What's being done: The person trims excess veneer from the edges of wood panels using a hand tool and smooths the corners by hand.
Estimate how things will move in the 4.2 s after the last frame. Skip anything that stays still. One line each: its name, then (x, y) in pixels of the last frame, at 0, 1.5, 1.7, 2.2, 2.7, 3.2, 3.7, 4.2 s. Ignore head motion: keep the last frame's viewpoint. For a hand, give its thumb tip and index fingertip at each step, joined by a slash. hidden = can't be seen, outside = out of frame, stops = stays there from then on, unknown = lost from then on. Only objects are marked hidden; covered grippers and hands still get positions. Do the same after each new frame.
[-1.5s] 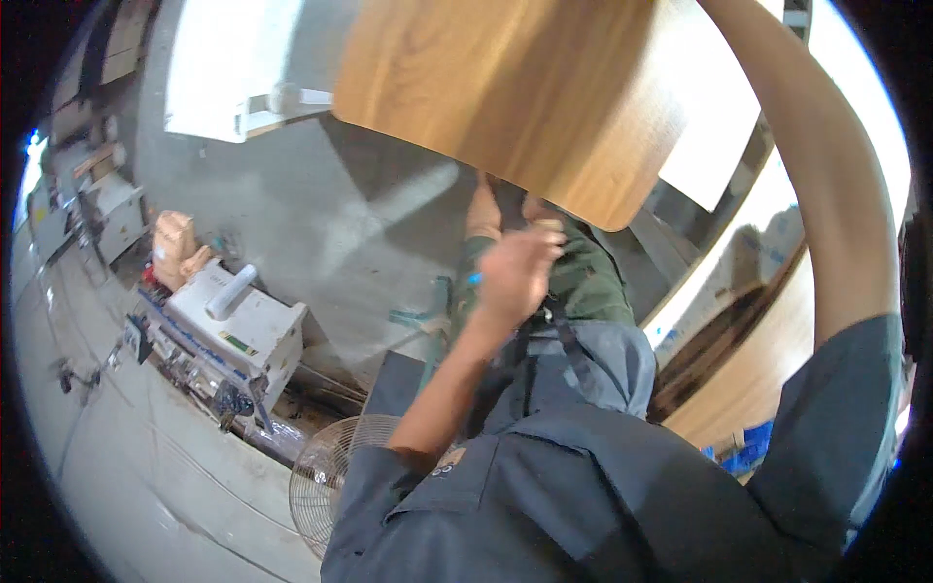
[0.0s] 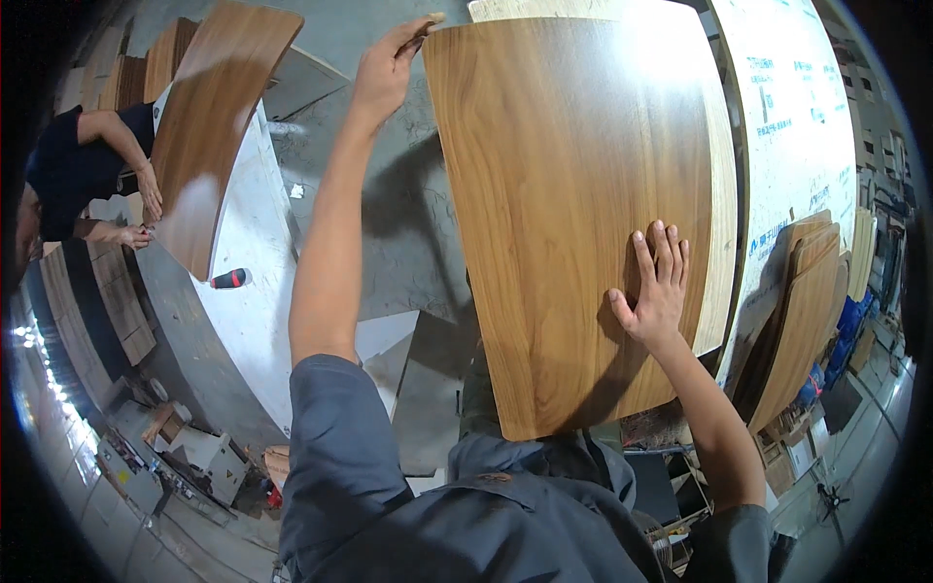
rounded wood-grain panel: hidden (585, 297) (581, 290) (587, 283) (574, 307) (574, 324) (560, 334) (599, 316)
blue-handled trimming knife: (418, 36) (500, 439) (475, 433) (529, 427) (409, 377) (476, 423) (584, 444) (469, 408)
left hand: (413, 40)/(428, 18) (519, 437)/(525, 426) (491, 420)/(486, 406) (515, 419)/(506, 406) (397, 365)/(390, 351) (503, 411)/(509, 397) (579, 432)/(566, 417) (463, 390)/(463, 377)

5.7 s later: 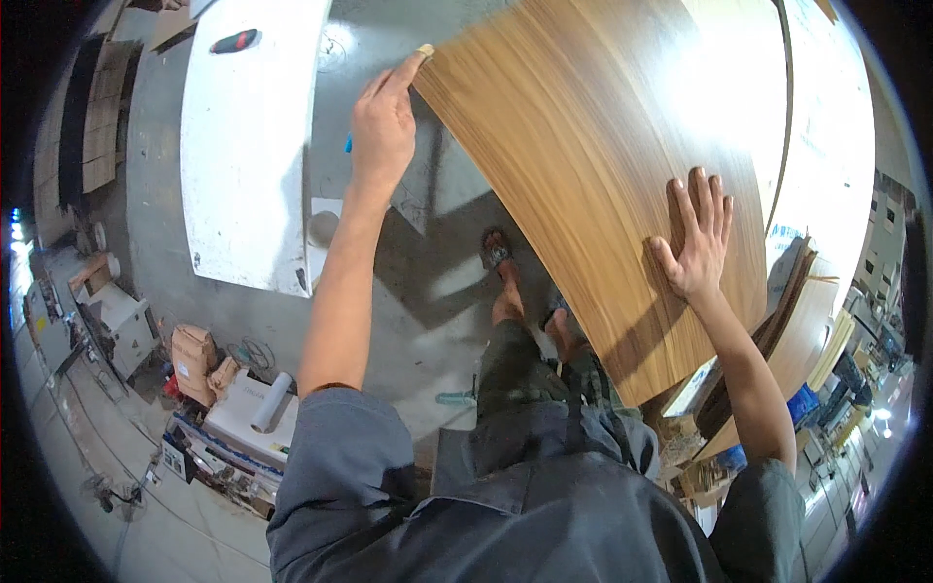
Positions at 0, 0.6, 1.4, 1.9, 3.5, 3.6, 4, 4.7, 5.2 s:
rounded wood-grain panel: (627, 168) (652, 200) (659, 251) (632, 196) (631, 219) (627, 228) (623, 230) (628, 238) (633, 203)
blue-handled trimming knife: (357, 134) (540, 336) (581, 399) (536, 366) (431, 323) (441, 337) (457, 331) (489, 337) (389, 173)
left hand: (403, 102)/(428, 62) (575, 329)/(586, 314) (611, 413)/(630, 402) (561, 351)/(557, 335) (477, 342)/(493, 326) (488, 354)/(501, 336) (465, 336)/(459, 311) (488, 310)/(459, 290) (392, 172)/(389, 139)
right hand: (653, 235)/(678, 180) (655, 218)/(681, 169) (658, 197)/(690, 146) (700, 256)/(734, 224) (656, 195)/(663, 122) (656, 190)/(664, 119) (648, 170)/(664, 103) (667, 234)/(673, 175) (639, 255)/(661, 187)

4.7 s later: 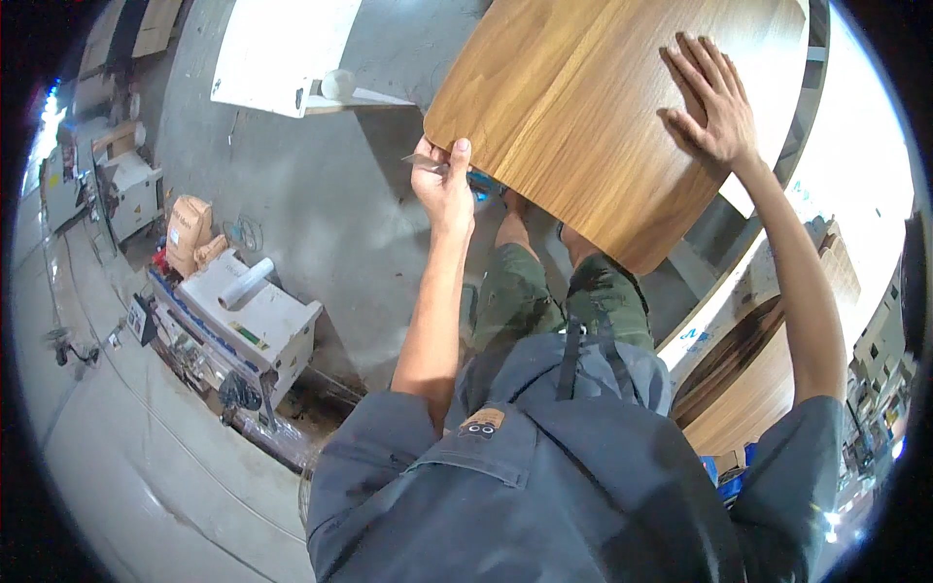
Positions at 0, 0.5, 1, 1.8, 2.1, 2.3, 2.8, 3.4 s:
rounded wood-grain panel: (620, 95) (630, 71) (631, 90) (627, 104) (625, 110) (628, 98) (635, 68) (657, 67)
blue-handled trimming knife: (455, 175) (405, 7) (442, 184) (488, 236) (536, 252) (489, 259) (440, 227) outside
left hand: (459, 138)/(437, 119) (407, 6)/outside (479, 176)/(500, 152) (513, 235)/(514, 206) (578, 243)/(581, 221) (505, 234)/(507, 227) (497, 205)/(486, 210) outside
right hand: (667, 115)/(672, 51) (633, 125)/(661, 62) (634, 104)/(657, 43) unknown

